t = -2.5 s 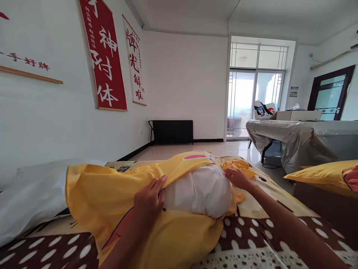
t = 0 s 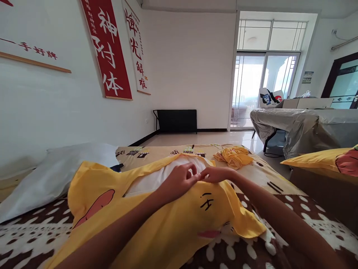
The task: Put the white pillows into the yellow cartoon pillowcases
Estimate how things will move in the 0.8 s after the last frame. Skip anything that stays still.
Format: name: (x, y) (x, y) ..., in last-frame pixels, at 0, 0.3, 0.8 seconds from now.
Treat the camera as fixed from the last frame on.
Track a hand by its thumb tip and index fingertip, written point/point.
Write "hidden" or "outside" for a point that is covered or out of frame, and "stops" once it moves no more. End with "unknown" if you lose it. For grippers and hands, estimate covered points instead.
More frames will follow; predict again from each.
yellow cartoon pillowcase: (159, 213) (159, 207) (160, 197)
white pillow: (165, 178) (176, 165) (176, 145)
left hand: (201, 177)/(195, 181) (146, 171)/(133, 181) (142, 141)/(136, 146)
right hand: (200, 182)/(206, 185) (210, 163)/(221, 167) (221, 137)/(233, 146)

